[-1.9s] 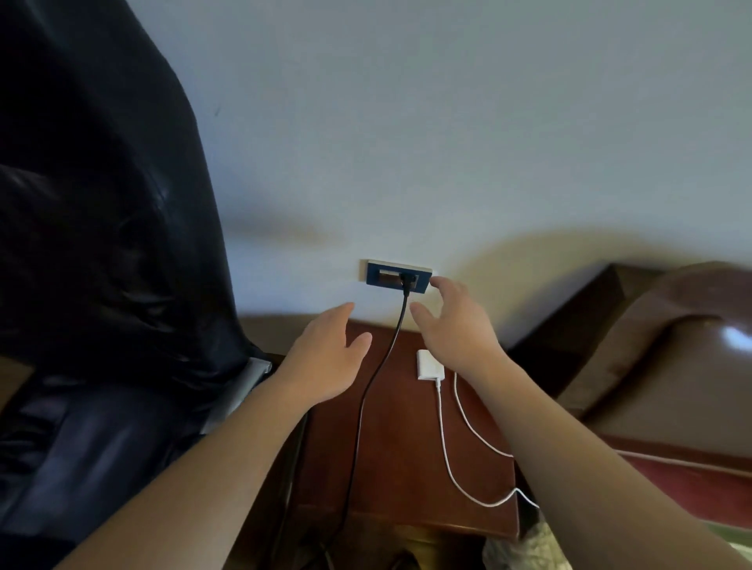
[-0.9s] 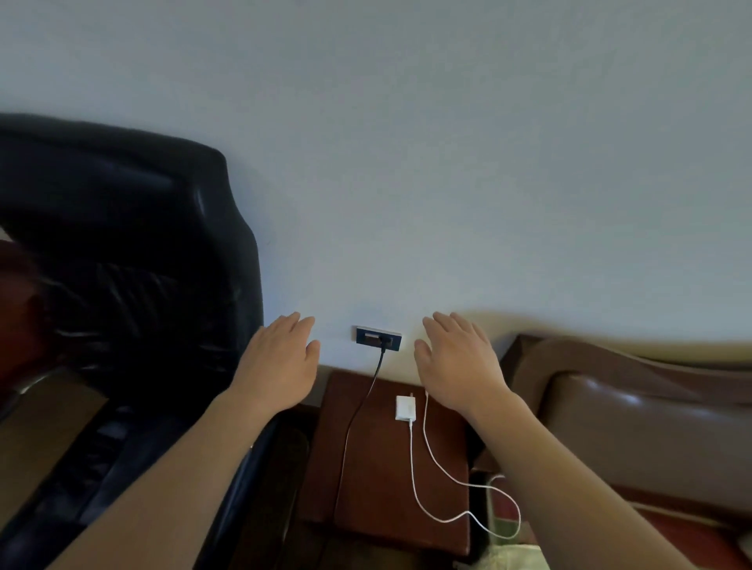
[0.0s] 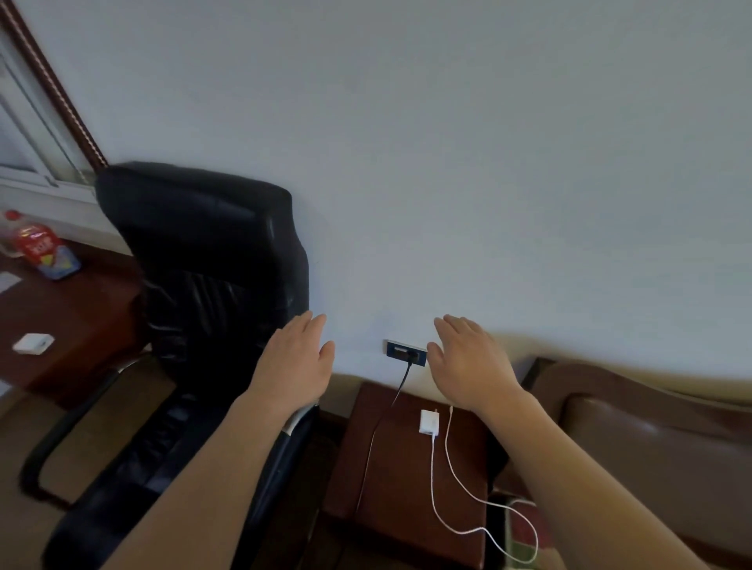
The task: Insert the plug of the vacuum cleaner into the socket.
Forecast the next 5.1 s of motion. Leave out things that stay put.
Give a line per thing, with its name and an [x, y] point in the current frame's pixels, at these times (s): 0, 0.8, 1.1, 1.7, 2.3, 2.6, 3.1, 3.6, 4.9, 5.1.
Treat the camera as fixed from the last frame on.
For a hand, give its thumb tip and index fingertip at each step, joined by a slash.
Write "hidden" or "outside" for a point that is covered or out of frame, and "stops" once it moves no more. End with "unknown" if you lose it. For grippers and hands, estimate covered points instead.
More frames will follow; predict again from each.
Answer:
left hand: [328, 338]/[319, 311] [109, 450]/[107, 405] outside outside unknown
right hand: [436, 342]/[441, 343] [262, 412]/[281, 383] [165, 454]/[192, 420] outside/[3, 486] outside unknown

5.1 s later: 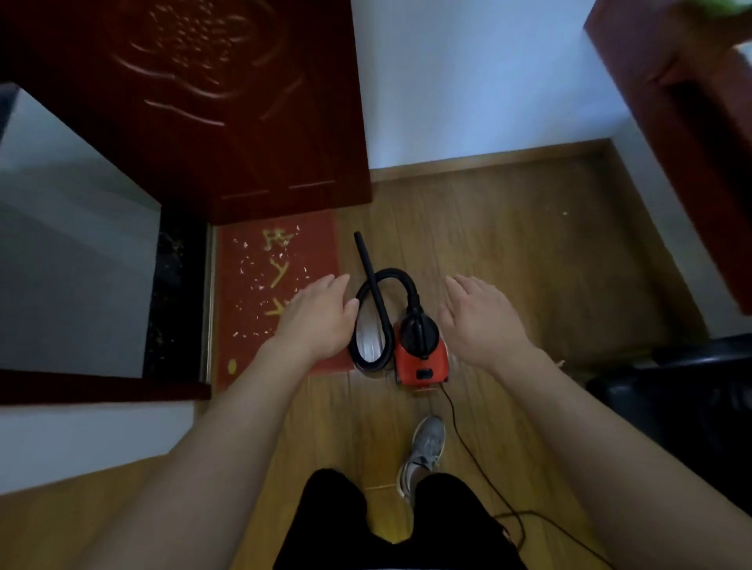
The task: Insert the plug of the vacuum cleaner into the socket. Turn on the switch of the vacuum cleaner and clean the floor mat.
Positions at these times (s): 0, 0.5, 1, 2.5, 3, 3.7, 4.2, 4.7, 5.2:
black vacuum cleaner wand with hose: [371, 276] [371, 276] [371, 276] [396, 301] [390, 324] [385, 335] [385, 337] [377, 336] [378, 328]
left hand: [355, 296]/[343, 269] [377, 299]/[368, 285] [383, 309]/[380, 301] [395, 345]/[392, 323] [401, 365]/[399, 359] [399, 376]/[396, 371] [399, 383]/[397, 377] stops
right hand: [443, 302]/[449, 285] [435, 300]/[439, 293] [416, 308]/[420, 296] [427, 353]/[434, 351] [427, 373]/[435, 374] [422, 372]/[430, 370] [425, 370]/[433, 369] [424, 369]/[432, 369] [411, 362]/[421, 363]

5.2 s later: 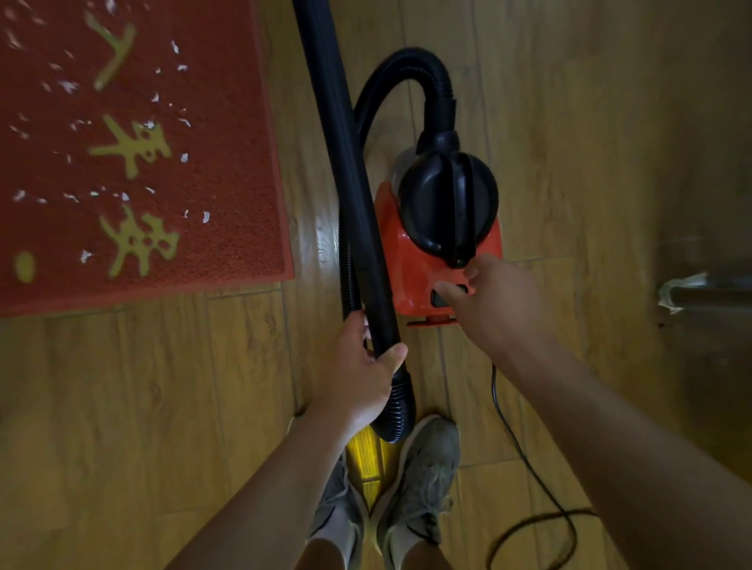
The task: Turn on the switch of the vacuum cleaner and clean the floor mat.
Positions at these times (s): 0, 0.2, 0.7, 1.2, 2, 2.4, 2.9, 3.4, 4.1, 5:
black vacuum cleaner wand with hose: [347, 170] [333, 160] [296, 152] [224, 157] [99, 183] [99, 187] [188, 242] [234, 272] [259, 280] [209, 286]
left hand: [402, 339]/[397, 322] [396, 344]/[392, 324] [379, 349]/[371, 328] [236, 250]/[223, 226] [93, 164]/[79, 160] [98, 170]/[81, 168] [195, 239]/[187, 235] [241, 275]/[214, 247] [266, 283]/[235, 258] [226, 292]/[190, 269]
right hand: [437, 277]/[462, 278] [409, 243]/[438, 241] [295, 216]/[310, 226] [247, 232]/[260, 238] [156, 252]/[175, 250] [153, 229]/[156, 206] [219, 277]/[216, 270] [252, 299]/[255, 295] [274, 304]/[277, 303] [216, 309]/[229, 310]

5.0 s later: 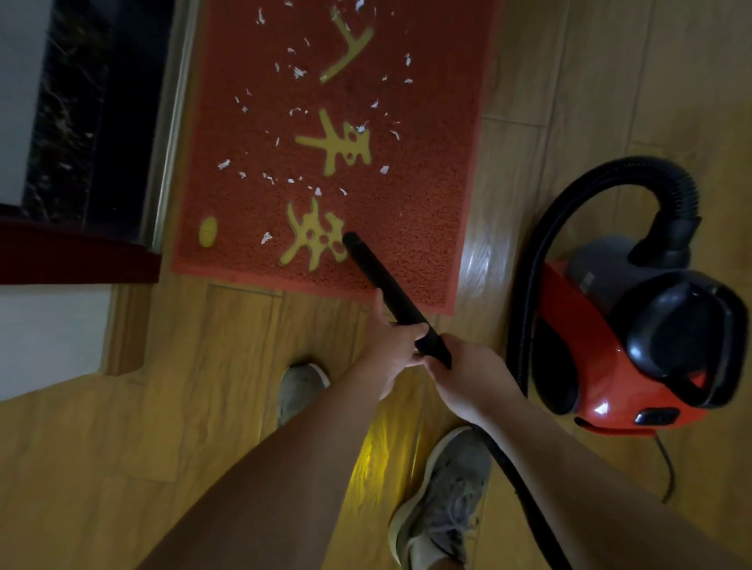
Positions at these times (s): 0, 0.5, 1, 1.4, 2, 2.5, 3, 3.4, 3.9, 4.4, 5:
black vacuum cleaner wand with hose: [411, 320] [342, 306] [313, 306] [294, 283] [276, 248] [279, 240] [310, 252] [337, 265] [364, 274] [409, 292] [462, 322]
left hand: [427, 331]/[382, 290] [356, 311]/[314, 278] [327, 311]/[288, 278] [304, 285]/[268, 249] [282, 246]/[255, 221] [291, 251]/[265, 218] [324, 267]/[298, 229] [352, 277]/[322, 240] [378, 288]/[346, 251] [420, 308]/[385, 266] [472, 333]/[439, 285]
right hand: [426, 351]/[428, 351] [361, 334]/[366, 347] [330, 336]/[341, 348] [314, 321]/[322, 326] [286, 280]/[296, 282] [291, 278]/[301, 275] [320, 286]/[329, 285] [345, 301]/[355, 307] [384, 319]/[383, 320] [428, 342]/[426, 343] [478, 371]/[473, 371]

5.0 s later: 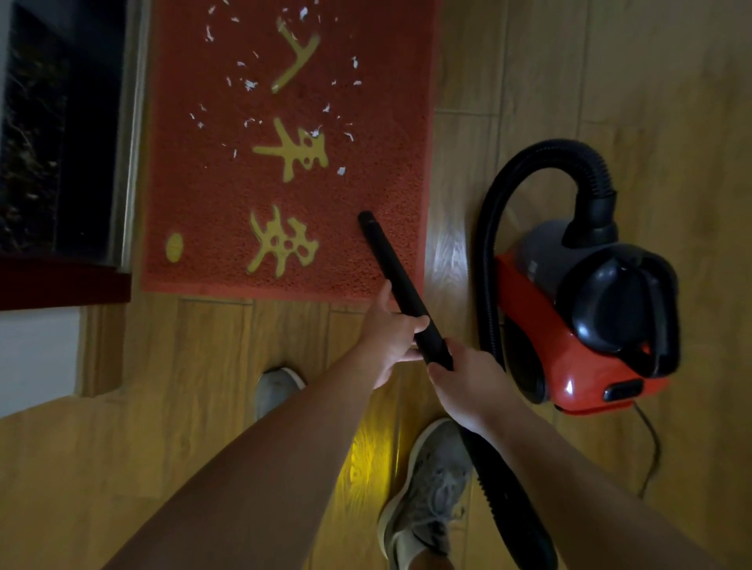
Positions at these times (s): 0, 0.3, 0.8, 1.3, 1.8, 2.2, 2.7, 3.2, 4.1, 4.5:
black vacuum cleaner wand with hose: [416, 311] [424, 313] [393, 286] [370, 258] [364, 243] [345, 226] [320, 215] [283, 211] [248, 206] [240, 219]
left hand: [427, 322]/[396, 278] [435, 324]/[402, 279] [406, 298]/[372, 256] [384, 271]/[356, 230] [381, 258]/[350, 221] [360, 237]/[325, 209] [332, 223]/[299, 197] [296, 218]/[266, 195] [264, 215]/[241, 194] [254, 225]/[228, 207]
right hand: [432, 358]/[429, 359] [439, 360]/[439, 362] [408, 330]/[404, 329] [380, 302]/[376, 302] [378, 288]/[377, 283] [360, 259]/[354, 260] [331, 243]/[332, 246] [291, 233]/[294, 239] [254, 229]/[258, 231] [246, 239]/[252, 240]

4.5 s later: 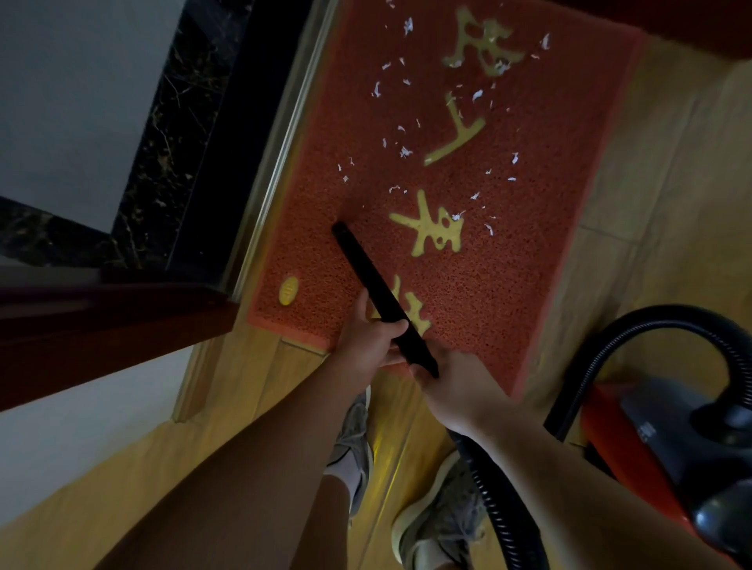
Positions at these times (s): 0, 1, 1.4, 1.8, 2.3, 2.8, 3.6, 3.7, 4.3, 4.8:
black vacuum cleaner wand with hose: [397, 320] [409, 294] [401, 276] [398, 264] [401, 255] [407, 262] [447, 285] [453, 286] [485, 311] [506, 326]
left hand: [407, 327]/[372, 288] [416, 301]/[386, 262] [408, 282]/[378, 244] [404, 273]/[375, 234] [407, 263]/[381, 225] [414, 272]/[388, 232] [455, 298]/[425, 256] [460, 300]/[431, 257] [492, 324]/[463, 277] [512, 337]/[483, 288]
right hand: [414, 359]/[411, 352] [423, 331]/[420, 327] [414, 311]/[412, 311] [410, 301]/[406, 296] [413, 291]/[410, 292] [420, 299]/[417, 296] [465, 325]/[458, 326] [470, 328]/[463, 328] [502, 356]/[493, 353] [520, 372]/[510, 371]

